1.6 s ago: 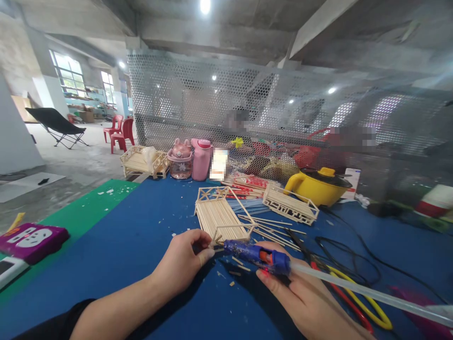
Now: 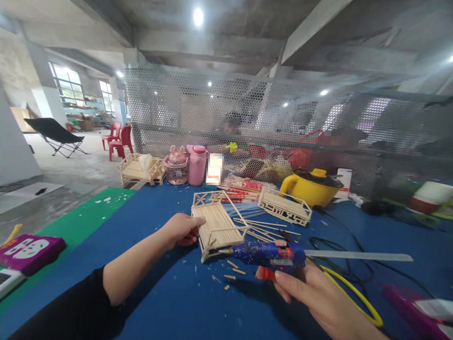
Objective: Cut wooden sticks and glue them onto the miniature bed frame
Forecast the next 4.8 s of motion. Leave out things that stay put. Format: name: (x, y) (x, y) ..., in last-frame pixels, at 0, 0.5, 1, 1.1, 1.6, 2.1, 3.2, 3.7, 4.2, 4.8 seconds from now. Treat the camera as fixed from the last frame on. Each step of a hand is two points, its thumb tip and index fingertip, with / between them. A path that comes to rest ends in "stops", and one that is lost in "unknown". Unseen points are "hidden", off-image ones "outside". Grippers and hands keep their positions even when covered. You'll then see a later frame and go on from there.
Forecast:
miniature wooden bed frame: (217, 225) (208, 205) (216, 211) (216, 211) (216, 211) (214, 209) (213, 232) (210, 231) (211, 227) (206, 226)
blue hot glue gun: (273, 256) (290, 246) (250, 246) (248, 247) (245, 247) (245, 246) (287, 199) (286, 198) (295, 201) (295, 201)
left hand: (209, 219)/(200, 229) (200, 211)/(198, 208) (205, 224)/(203, 217) (205, 224)/(203, 218) (205, 224)/(203, 218) (204, 221)/(202, 216) (201, 221)/(201, 224) (201, 220)/(200, 223) (198, 221)/(199, 222) (196, 219)/(197, 219)
right hand: (274, 266)/(262, 269) (288, 263)/(282, 269) (256, 258)/(251, 249) (254, 256)/(250, 249) (253, 257)/(250, 249) (253, 256)/(249, 242) (287, 200)/(286, 198) (282, 201)/(285, 195) unknown

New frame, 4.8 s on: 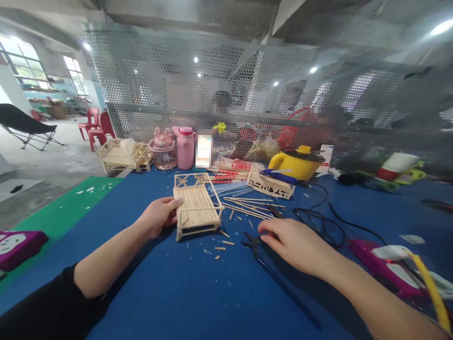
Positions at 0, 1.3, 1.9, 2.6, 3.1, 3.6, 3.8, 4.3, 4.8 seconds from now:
left hand: (185, 200)/(187, 200) (185, 201)/(187, 199) (186, 199)/(185, 198) (174, 191)/(172, 197) (166, 198)/(169, 198) (178, 200)/(177, 210) (182, 202)/(179, 213) (178, 202)/(178, 207) (180, 207)/(179, 212)
right hand: (263, 234)/(259, 237) (256, 222)/(248, 220) (235, 214)/(233, 218) (235, 215)/(233, 220) (237, 216)/(236, 221) (257, 206)/(250, 205) (252, 216)/(247, 218) (262, 210)/(263, 211) (258, 211)/(256, 213)

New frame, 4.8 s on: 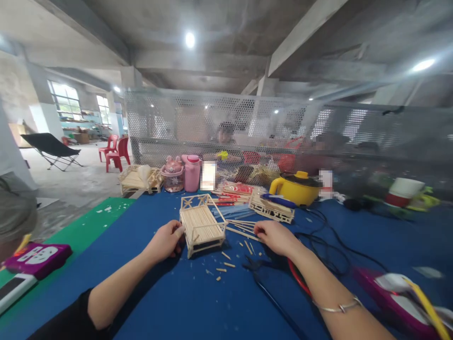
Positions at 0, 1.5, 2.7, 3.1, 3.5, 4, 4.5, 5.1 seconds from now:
short wooden stick: hidden (242, 248) (201, 233) (200, 233) (206, 237) (261, 281) (260, 295) (228, 265)
left hand: (186, 228)/(184, 233) (187, 224)/(185, 227) (190, 228)/(196, 228) (190, 227)/(196, 228) (183, 219)/(183, 225) (180, 239)/(179, 255) (259, 303)/(260, 299) (231, 271)/(233, 273)
right hand: (258, 235)/(257, 238) (249, 248)/(247, 251) (210, 234)/(206, 236) (208, 235)/(206, 237) (215, 238)/(211, 241) (268, 283)/(263, 282) unknown

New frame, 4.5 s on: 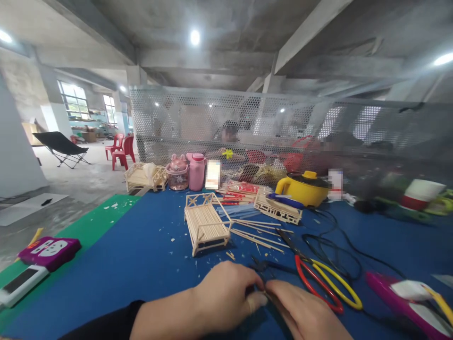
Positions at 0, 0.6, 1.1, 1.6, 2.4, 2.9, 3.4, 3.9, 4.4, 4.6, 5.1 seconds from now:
blue-handled cutting pliers: (268, 267) (268, 267) (297, 238) (277, 247) (269, 279) (265, 279) (262, 278) (259, 280) (263, 281) (280, 251) (257, 267)
short wooden stick: (266, 294) (233, 263) (240, 260) (245, 269) (240, 251) (243, 262) (241, 258) (237, 260) (240, 261) (247, 277) (251, 302)
left hand: (265, 302)/(267, 299) (236, 269)/(238, 271) (247, 265)/(239, 268) (252, 279)/(247, 282) (244, 259)/(244, 260) (247, 268)/(247, 272) (244, 263)/(247, 269) (240, 265)/(241, 282) (241, 261)/(243, 277) (249, 281)/(254, 294) (255, 311)/(255, 299)

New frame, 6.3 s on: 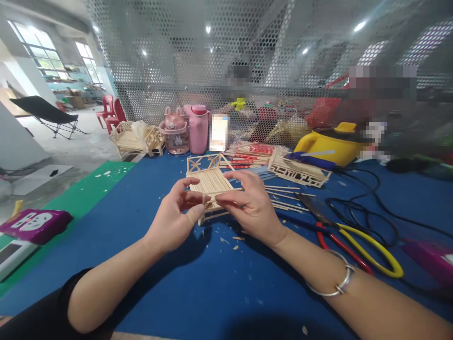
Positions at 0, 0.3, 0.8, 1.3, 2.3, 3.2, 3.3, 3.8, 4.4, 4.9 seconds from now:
blue-handled cutting pliers: (292, 219) (292, 219) (292, 219) (292, 219) (292, 219) (292, 219) (293, 247) (348, 249) (310, 302) (289, 254)
short wooden stick: (212, 196) (211, 199) (210, 199) (210, 199) (217, 201) (266, 239) (261, 243) (258, 233) (272, 250) (257, 230)
right hand: (221, 199)/(215, 199) (220, 200)/(213, 198) (220, 200)/(215, 199) (219, 200)/(213, 199) (228, 202)/(221, 201) (281, 256)/(290, 223) (284, 262)/(296, 244) (320, 247)/(332, 272) outside/(269, 237) (327, 305)/(280, 230)

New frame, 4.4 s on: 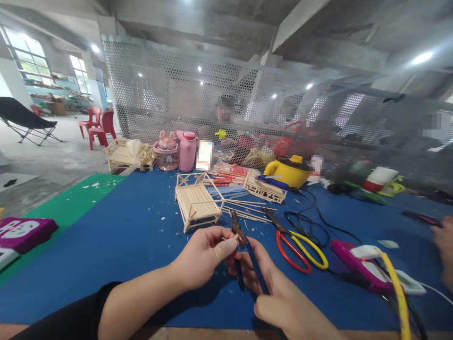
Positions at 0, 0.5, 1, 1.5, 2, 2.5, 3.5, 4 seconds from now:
blue-handled cutting pliers: (245, 250) (245, 240) (244, 242) (249, 247) (251, 253) (251, 256) (248, 231) (252, 232)
short wooden stick: (235, 238) (228, 228) (230, 232) (230, 233) (229, 233) (230, 233) (225, 240) (228, 239)
left hand: (243, 238)/(237, 248) (233, 229)/(228, 237) (234, 231)/(227, 242) (237, 234)/(228, 244) (235, 238)/(241, 232) (235, 234)/(240, 232) (220, 238)/(225, 240) (228, 238)/(227, 243)
right hand: (260, 307)/(237, 236) (273, 282)/(246, 232) (275, 279)/(245, 231) (274, 282)/(242, 237) (264, 278)/(236, 242) (259, 275)/(232, 246) (267, 249)/(257, 214) (262, 241)/(262, 216)

